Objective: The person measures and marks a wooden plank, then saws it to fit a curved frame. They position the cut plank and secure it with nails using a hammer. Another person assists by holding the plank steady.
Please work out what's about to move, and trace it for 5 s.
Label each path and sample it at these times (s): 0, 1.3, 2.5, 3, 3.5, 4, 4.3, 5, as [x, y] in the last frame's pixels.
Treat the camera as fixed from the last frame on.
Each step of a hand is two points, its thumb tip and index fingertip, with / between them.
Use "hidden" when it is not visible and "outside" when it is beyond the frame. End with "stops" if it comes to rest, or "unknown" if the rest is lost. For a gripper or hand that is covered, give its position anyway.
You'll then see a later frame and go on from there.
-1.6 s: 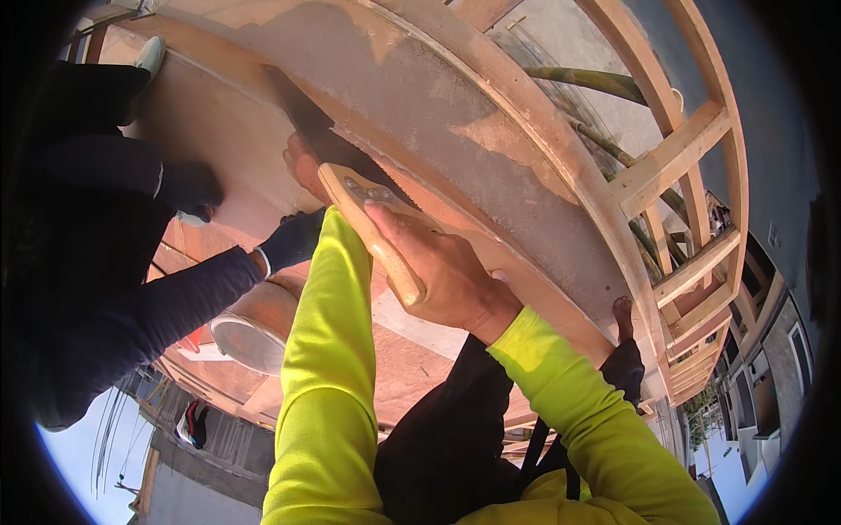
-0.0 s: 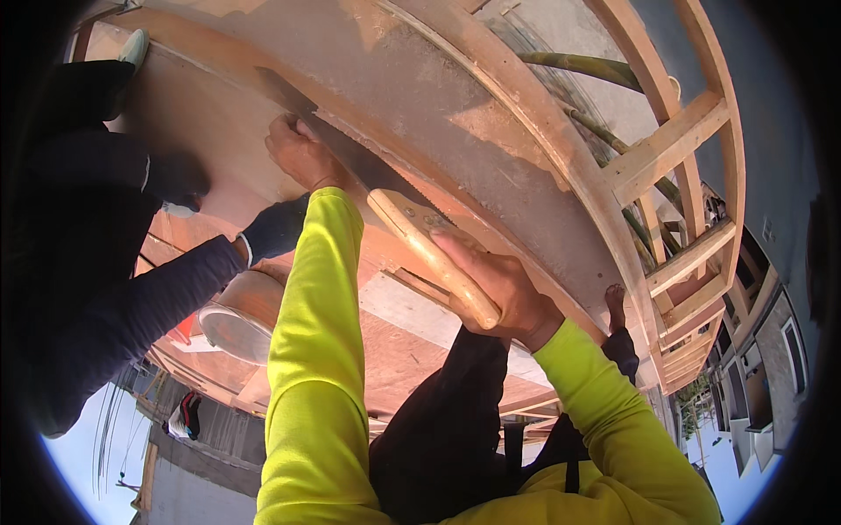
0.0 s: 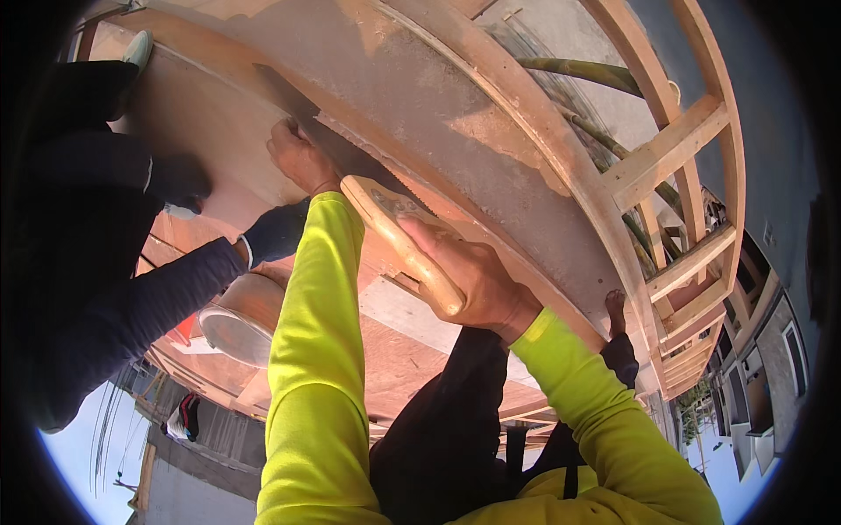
hand saw with wooden handle: [360, 175] [441, 266] [406, 210] [391, 188] [406, 213] [467, 279] [435, 220] [529, 345]
left hand: [305, 125]/[299, 123] [379, 195]/[333, 158] [388, 189]/[346, 156] [384, 194]/[340, 162] [373, 191]/[334, 163] [382, 202]/[333, 161] [382, 192]/[333, 150] [383, 205]/[334, 160]
right hand: [503, 378]/[502, 341] [495, 358]/[490, 312] [462, 309]/[456, 249] [442, 297]/[433, 236] [472, 320]/[461, 267] [520, 395]/[521, 352] [487, 322]/[483, 272] [564, 432]/[572, 399]

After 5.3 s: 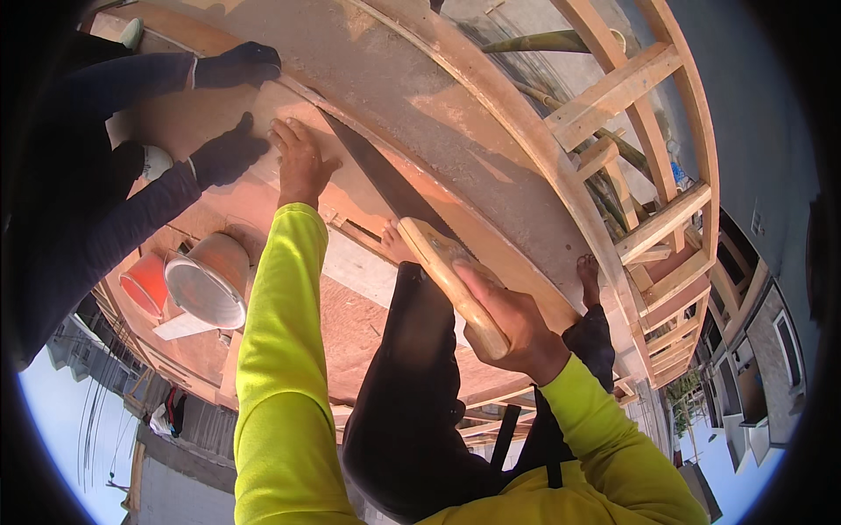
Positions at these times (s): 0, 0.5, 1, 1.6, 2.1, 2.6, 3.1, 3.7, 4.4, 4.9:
hand saw with wooden handle: [407, 207] [448, 255] [470, 277] [414, 193] [391, 161] [397, 178] [419, 207] [495, 288] [400, 179] [428, 203]
left hand: [336, 160]/[290, 118] [336, 162]/[290, 121] [334, 158]/[287, 117] [337, 154]/[294, 112] [377, 171]/[323, 142] [365, 182]/[316, 150] [375, 177]/[320, 144] [380, 174]/[315, 142] [366, 171]/[308, 142] [371, 177]/[311, 144]
right hand: [473, 324]/[465, 265] [500, 364]/[494, 315] [521, 380]/[516, 332] [468, 312]/[460, 257] [440, 258]/[433, 203] [451, 274]/[442, 225] [476, 302]/[469, 252] [532, 370]/[531, 329] [441, 274]/[437, 221] [470, 295]/[468, 244]

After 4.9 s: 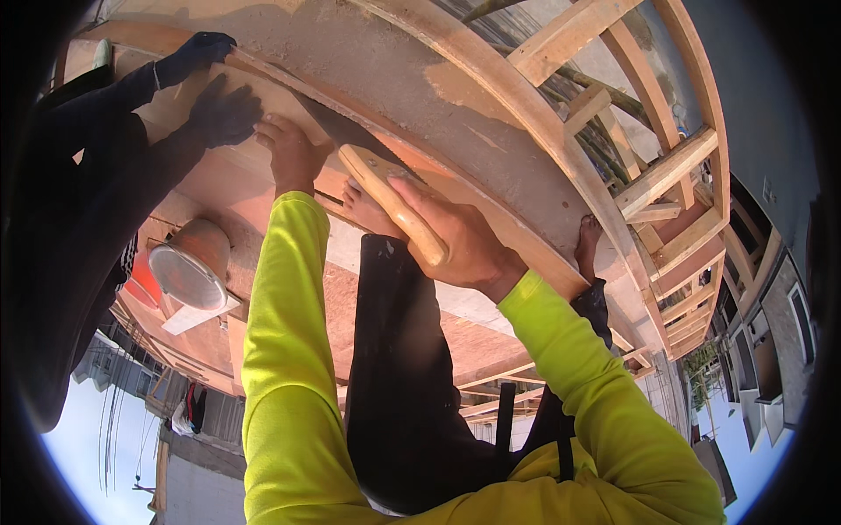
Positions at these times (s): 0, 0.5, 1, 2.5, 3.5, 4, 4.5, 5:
hand saw with wooden handle: [361, 147] [422, 198] [464, 243] [483, 248] [436, 172] [431, 166] [408, 172] [410, 158]
left hand: [333, 141]/[269, 116] [330, 147]/[266, 120] [327, 148]/[263, 120] [363, 161]/[310, 135] [364, 151]/[311, 121] [363, 156]/[308, 126] [361, 163]/[308, 136] [366, 166]/[310, 138]
right hand: [424, 248]/[409, 187] [492, 324]/[481, 263] [510, 346]/[507, 294] [525, 336]/[522, 284] [484, 273]/[473, 212] [494, 275]/[484, 221] [484, 274]/[473, 219] [466, 252]/[456, 195]

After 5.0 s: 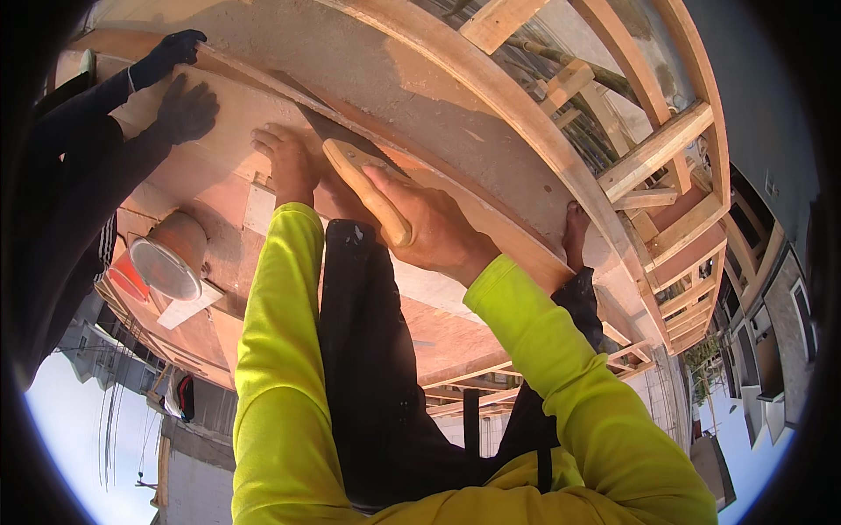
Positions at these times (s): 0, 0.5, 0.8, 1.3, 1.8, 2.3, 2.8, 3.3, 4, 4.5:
hand saw with wooden handle: [342, 143] [364, 158] [434, 211] [412, 184] [402, 173] [440, 227] [438, 222] [494, 279] [420, 198] [441, 225]
left hand: [328, 158]/[269, 134] [328, 155]/[264, 130] [331, 148]/[267, 122] [326, 148]/[266, 120] [325, 142]/[264, 115] [320, 155]/[263, 128] [405, 309]/[351, 267] [445, 334]/[392, 284] [626, 515]/[635, 517] [606, 442]/[642, 430]
right hand: [408, 237]/[391, 177] [432, 268]/[416, 212] [487, 302]/[474, 248] [464, 279]/[452, 226] [460, 271]/[447, 216] [494, 318]/[487, 279] [482, 287]/[472, 243] [542, 354]/[538, 307] [468, 274]/[457, 225] [482, 299]/[477, 254]

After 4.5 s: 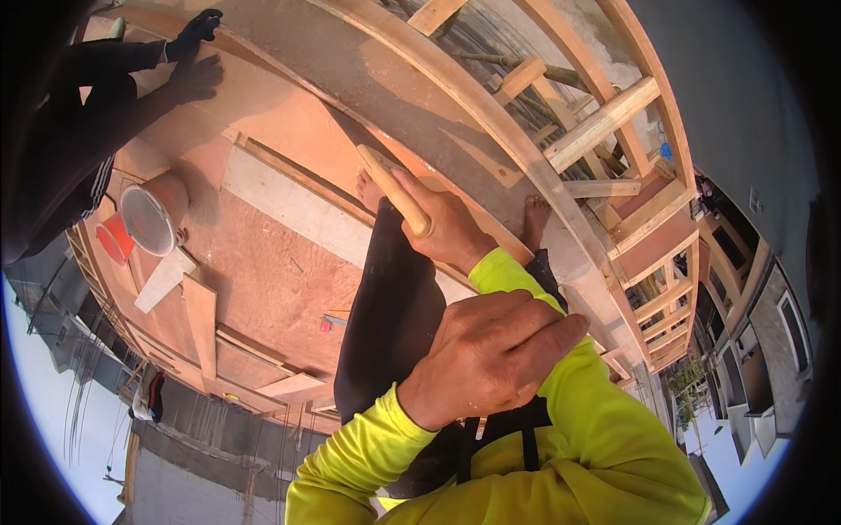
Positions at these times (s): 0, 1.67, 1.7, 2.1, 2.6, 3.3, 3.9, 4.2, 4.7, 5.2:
hand saw with wooden handle: [371, 148] [414, 168] [399, 146] [434, 210] [427, 190] [406, 172] [478, 246] [404, 159] [418, 168] [435, 186]
left hand: [542, 352]/[585, 324] [567, 368]/[610, 347] [568, 366]/[610, 346] [550, 365]/[598, 344] [560, 364]/[609, 342] [563, 332]/[603, 311] [564, 346]/[604, 329] [566, 336]/[612, 315] [574, 344]/[612, 322] [582, 337]/[616, 312]
right hand: [410, 224]/[404, 178] [457, 274]/[456, 228] [436, 239]/[435, 194] [467, 282]/[460, 237] [466, 267]/[460, 218] [445, 255]/[440, 214] [506, 325]/[509, 275] [439, 228]/[435, 184] [450, 242]/[447, 194] [473, 282]/[471, 237]

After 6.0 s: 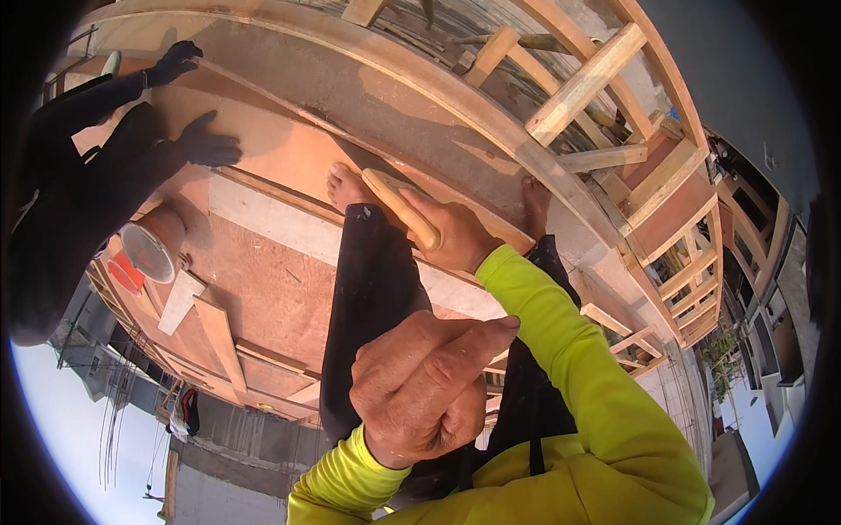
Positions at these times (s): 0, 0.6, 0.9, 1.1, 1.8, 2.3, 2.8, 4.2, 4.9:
hand saw with wooden handle: [374, 171] [393, 202] [412, 204] [407, 215] [443, 236] [430, 217] [424, 204] [452, 225] [467, 252]
left hand: [436, 347]/[485, 321] [282, 351]/[242, 304] [265, 378]/[226, 331] [271, 348]/[236, 300] [261, 372]/[225, 329] [272, 357]/[231, 312] [292, 362]/[261, 321] [311, 367]/[275, 323] [309, 362]/[271, 319]
right hand: [425, 261]/[414, 210] [447, 283]/[434, 233] [456, 279]/[444, 230] [458, 289]/[444, 241] [487, 307]/[474, 257] [473, 288]/[460, 242] [468, 280]/[454, 234] [495, 293]/[484, 248] [517, 339]/[509, 297]

